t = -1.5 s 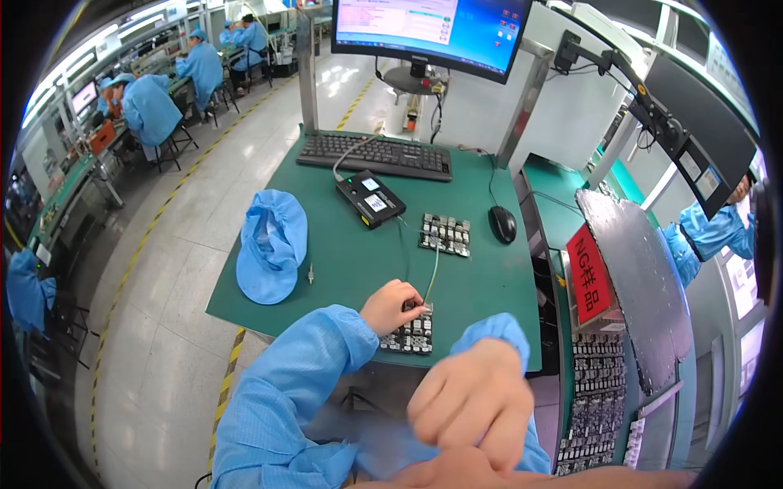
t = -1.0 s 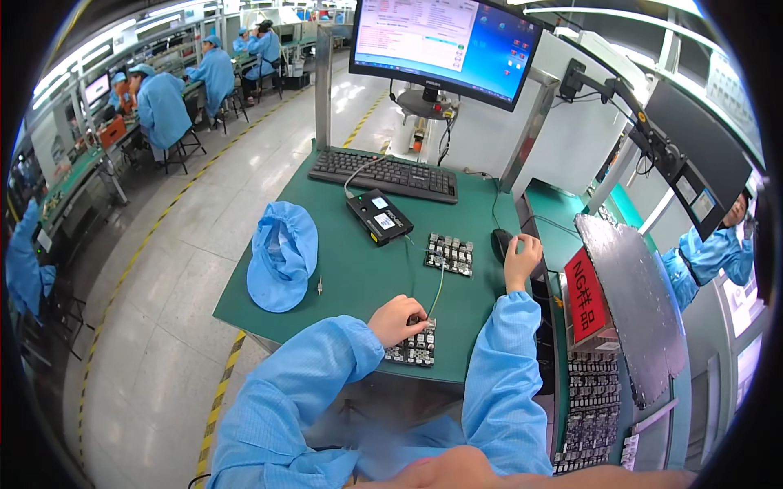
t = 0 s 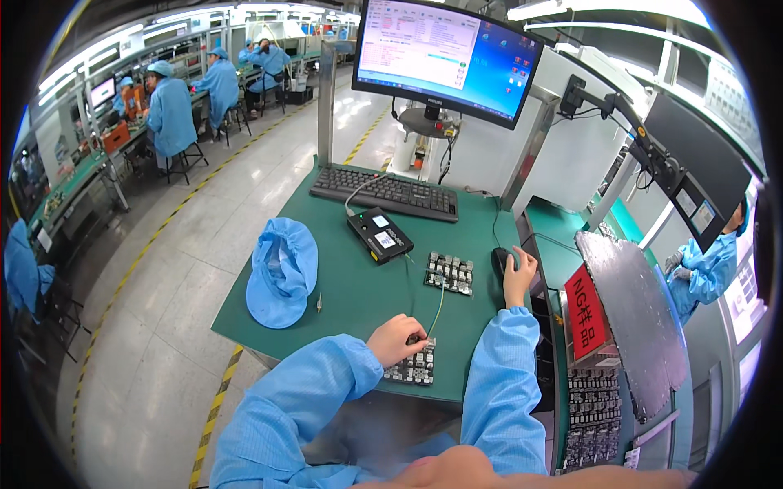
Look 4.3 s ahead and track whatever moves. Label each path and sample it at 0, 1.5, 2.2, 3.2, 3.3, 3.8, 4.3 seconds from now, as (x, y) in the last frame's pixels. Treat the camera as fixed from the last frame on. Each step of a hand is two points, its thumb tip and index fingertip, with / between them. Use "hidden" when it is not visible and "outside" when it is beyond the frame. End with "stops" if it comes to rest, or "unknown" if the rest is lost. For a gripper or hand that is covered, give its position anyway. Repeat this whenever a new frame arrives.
thin yellow-green test cable: (442, 292) (442, 293) (444, 293) (443, 293) (443, 293) (443, 293) (416, 256)
left hand: (426, 344)/(420, 340) (427, 345)/(421, 340) (426, 344)/(421, 339) (427, 345)/(421, 340) (427, 345)/(421, 340) (428, 344)/(421, 340) (406, 308)/(404, 305)
right hand: (511, 257)/(516, 248) (495, 266)/(502, 250) (499, 268)/(506, 252) stops

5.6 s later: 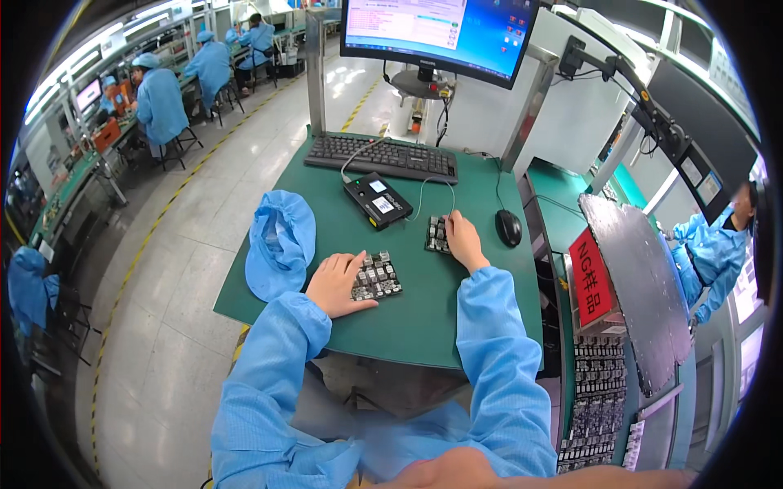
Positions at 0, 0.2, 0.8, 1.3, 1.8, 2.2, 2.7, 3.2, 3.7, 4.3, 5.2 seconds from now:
circuit board panel: (372, 278) (356, 257) stops
circuit board panel: (448, 236) (446, 279) (428, 315) stops
black computer mouse: (508, 227) (508, 227) (508, 227) (508, 227) (508, 227) (508, 227) (505, 222) (502, 216) (500, 215) (502, 226) (504, 244)
thin yellow-green test cable: (443, 180) (452, 202) (446, 233) stops
left hand: (371, 300)/(361, 251) (365, 286)/(362, 246) (413, 341)/(412, 277) (413, 340)/(413, 280) (414, 327)/(412, 282) (417, 296)/(411, 291) stops
right hand: (447, 218)/(451, 219) (444, 249)/(447, 250) (422, 290)/(425, 285) (419, 294)/(423, 289) (419, 295)/(426, 291) (420, 298)/(428, 293) (500, 223)/(508, 211) (498, 218)/(503, 204) (495, 214)/(497, 202) unknown

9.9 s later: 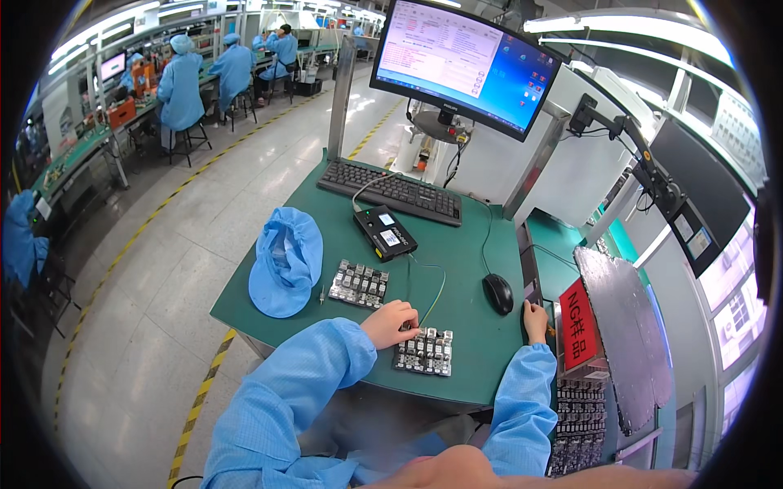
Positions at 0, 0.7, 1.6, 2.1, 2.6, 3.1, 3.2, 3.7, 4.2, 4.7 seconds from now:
right hand: (527, 300)/(527, 309) (527, 301)/(529, 304) (488, 289)/(493, 277) (492, 288)/(497, 279) (492, 287)/(498, 278) (492, 288)/(498, 277) (492, 288)/(499, 276) (491, 291)/(496, 276) (493, 289)/(499, 277) (496, 285)/(503, 275)

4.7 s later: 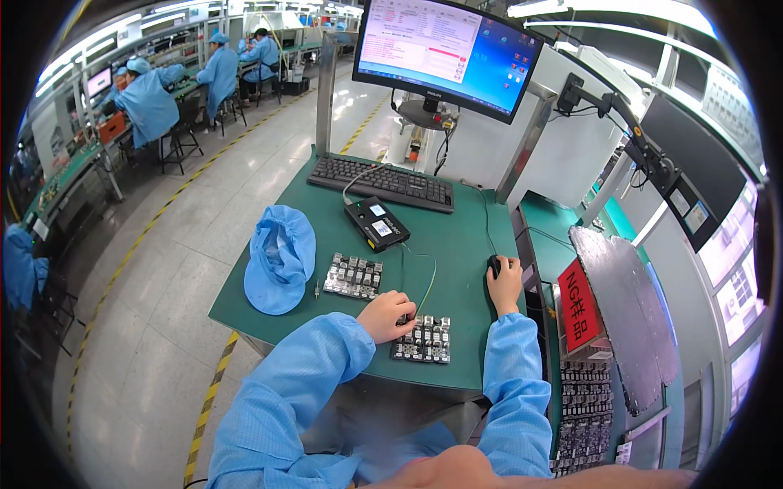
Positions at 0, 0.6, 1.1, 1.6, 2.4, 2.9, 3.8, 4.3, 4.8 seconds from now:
thin yellow-green test cable: (436, 264) (437, 255) (448, 252) (456, 241) (455, 244) (436, 235) (441, 232) (440, 231) (413, 207)
left hand: (414, 323)/(407, 319) (408, 305)/(404, 301) (402, 281)/(401, 276) (432, 283)/(429, 279) (433, 287)/(427, 284) (432, 286)/(428, 284) (434, 286)/(433, 282) (431, 280)/(433, 275) (401, 244)/(407, 244)

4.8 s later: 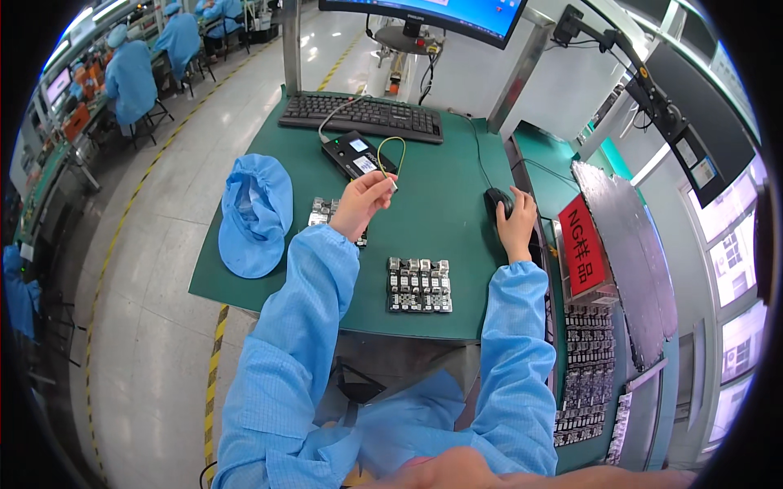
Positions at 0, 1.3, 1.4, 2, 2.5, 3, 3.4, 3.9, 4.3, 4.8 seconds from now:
thin yellow-green test cable: (399, 139) (395, 154) (411, 152) (440, 182) (449, 163) (446, 165) (452, 172) (452, 189) (453, 199) (454, 198)
left hand: (388, 181)/(395, 181) (384, 189)/(396, 191) (403, 194)/(413, 198) (428, 232)/(434, 234) (408, 316)/(426, 245) (417, 298)/(422, 246) (387, 212)/(384, 174) (372, 189)/(382, 168) unknown
right hand: (503, 203)/(512, 187) (426, 252)/(425, 247) (430, 239)/(425, 239) (427, 244)/(423, 242) (451, 217)/(459, 216) (449, 218)/(457, 217) (482, 200)/(487, 182) (395, 182)/(400, 184) stops

